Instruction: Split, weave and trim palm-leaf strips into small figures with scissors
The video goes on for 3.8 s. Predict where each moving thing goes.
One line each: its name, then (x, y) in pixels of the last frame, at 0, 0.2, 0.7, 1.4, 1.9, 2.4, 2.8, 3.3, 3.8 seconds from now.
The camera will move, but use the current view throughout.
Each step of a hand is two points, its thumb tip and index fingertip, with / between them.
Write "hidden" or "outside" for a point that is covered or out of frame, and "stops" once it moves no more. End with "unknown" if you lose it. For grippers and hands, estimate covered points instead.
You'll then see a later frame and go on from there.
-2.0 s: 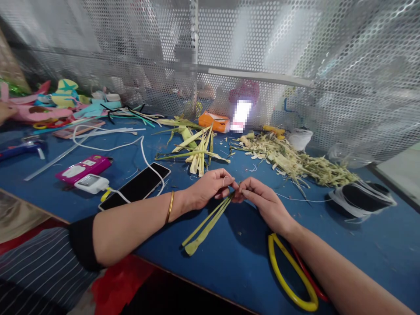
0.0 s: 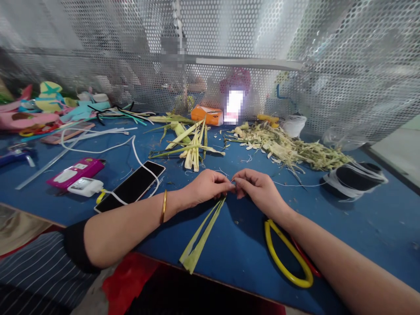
bundle of green palm-leaf strips: (206, 229) (206, 229) (208, 223) (209, 222) (201, 209) (200, 210) (202, 210) stops
left hand: (236, 185)/(233, 194) (234, 181)/(235, 189) (231, 180)/(233, 183) (230, 186)/(232, 186) (223, 181)/(230, 182) (223, 179)/(227, 180) (228, 179)/(231, 182) (229, 176)/(228, 179) (226, 173)/(228, 176)
right hand: (234, 178)/(233, 182) (243, 169)/(238, 172) (234, 181)/(239, 189) (237, 184)/(227, 175) (236, 184)/(228, 177) (235, 184)/(227, 178) (230, 184)/(228, 184) (237, 177)/(239, 184) (244, 170)/(245, 176)

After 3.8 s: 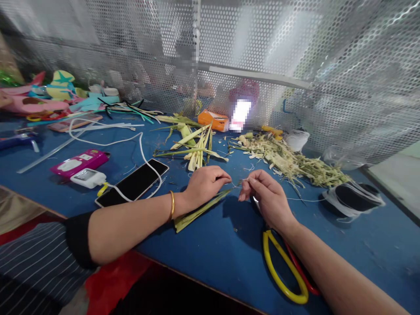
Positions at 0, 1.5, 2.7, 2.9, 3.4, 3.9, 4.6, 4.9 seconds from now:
bundle of green palm-leaf strips: (202, 211) (204, 215) (220, 160) (210, 154) (208, 152) (211, 154) (215, 159) (215, 159)
scissors with yellow and red handles: (283, 254) (283, 254) (283, 254) (271, 230) (286, 235) (239, 238) (240, 231) (241, 230)
short piece of white thread: (236, 186) (232, 184) (227, 179) (222, 176) (219, 179) hidden hidden hidden
left hand: (229, 179)/(230, 182) (232, 173)/(230, 179) (236, 164)/(230, 169) (222, 154)/(217, 161) (219, 150)/(215, 161) (218, 153)/(217, 161) (219, 159)/(220, 166) (221, 158)/(218, 168)
right hand: (249, 178)/(249, 184) (233, 188)/(232, 195) (246, 199)/(247, 200) (273, 234)/(268, 222) (275, 238)/(273, 220) (278, 209)/(223, 205) (255, 194)/(224, 197) (249, 195)/(223, 194)

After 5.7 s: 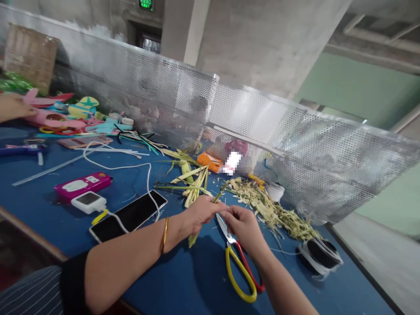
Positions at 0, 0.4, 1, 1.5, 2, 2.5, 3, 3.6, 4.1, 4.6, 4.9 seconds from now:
bundle of green palm-leaf strips: (205, 215) (210, 227) (215, 244) (249, 204) (238, 206) (234, 209) (231, 210) (232, 214) (229, 220) (225, 217) (221, 216)
left hand: (231, 206)/(221, 209) (225, 198)/(229, 210) (229, 208)/(235, 214) (239, 227)/(239, 225) (235, 217)/(236, 228) (232, 212)/(234, 220) (229, 212)/(231, 221) (229, 213)/(233, 224) (234, 219)/(238, 224) (230, 214)/(230, 220) (232, 218)/(227, 222)
right hand: (221, 209)/(227, 222) (251, 202)/(250, 205) (226, 229)/(216, 224) (245, 206)/(246, 217) (245, 205)/(245, 209) (245, 209)/(242, 207) (249, 209)/(246, 203) (250, 205)/(249, 211) (249, 204)/(250, 213) (227, 231)/(222, 229) (218, 236)/(212, 235)

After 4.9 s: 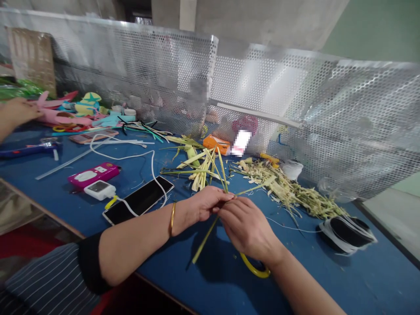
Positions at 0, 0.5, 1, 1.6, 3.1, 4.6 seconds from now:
bundle of green palm-leaf strips: (226, 198) (235, 203) (233, 208) (225, 192) (241, 195) (238, 197)
left hand: (239, 199)/(234, 203) (248, 213)/(245, 217) (246, 212)/(243, 219) (231, 189)/(233, 193) (245, 200)/(245, 202) (243, 195)/(238, 195)
right hand: (224, 217)/(218, 216) (242, 193)/(247, 206) (241, 194)/(242, 196) (228, 217)/(224, 217) (242, 193)/(248, 203) (246, 192)/(251, 205)

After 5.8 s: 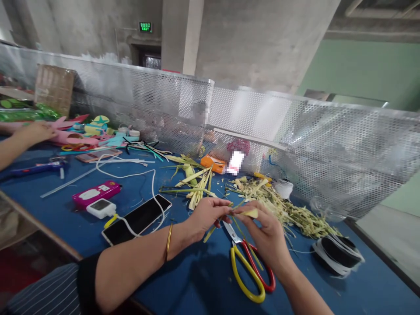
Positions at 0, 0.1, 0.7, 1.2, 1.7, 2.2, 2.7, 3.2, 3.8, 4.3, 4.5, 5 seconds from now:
bundle of green palm-leaf strips: (231, 213) (233, 213) (234, 212) (236, 217) (240, 221) (241, 237) (245, 244) (232, 217) (236, 218) (227, 215) (226, 212) (231, 206)
left hand: (233, 209)/(232, 206) (234, 211)/(232, 206) (233, 210)/(230, 207) (237, 218)/(235, 215) (240, 224)/(240, 220) (244, 242)/(246, 241) (251, 248)/(247, 252) (242, 214)/(238, 220) (242, 219)/(238, 225) (235, 209)/(233, 213) (235, 212)/(234, 213) (235, 209)/(237, 209)
right hand: (241, 214)/(234, 215) (246, 211)/(240, 212) (243, 215)/(247, 226) (240, 214)/(240, 215) (239, 208)/(241, 216) (242, 200)/(247, 208) (248, 200)/(252, 207) (266, 195)/(261, 201) (242, 207)/(242, 215) (231, 220)/(241, 235) (235, 224)/(242, 237) (229, 227)/(221, 221)

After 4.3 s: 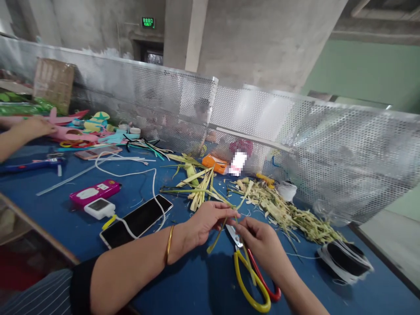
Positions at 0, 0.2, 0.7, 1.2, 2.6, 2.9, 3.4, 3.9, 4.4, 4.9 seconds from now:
bundle of green palm-leaf strips: (231, 218) (230, 215) (235, 209) (235, 215) (233, 209) (238, 218) (239, 227) (241, 225) (242, 238) (242, 218)
left hand: (240, 213)/(237, 216) (240, 215)/(238, 217) (241, 212)/(241, 213) (241, 214)/(240, 216) (236, 210)/(236, 206) (244, 212)/(242, 221) (246, 227)/(242, 232) (244, 218)/(241, 231) (249, 237)/(245, 247) (241, 212)/(244, 222)
right hand: (235, 223)/(245, 240) (239, 227)/(247, 242) (233, 231)/(225, 224) (234, 232)/(227, 229) (239, 218)/(240, 230) (245, 211)/(244, 219) (244, 213)/(246, 223) (251, 211)/(248, 221) (244, 217)/(252, 230) (261, 207)/(256, 208)

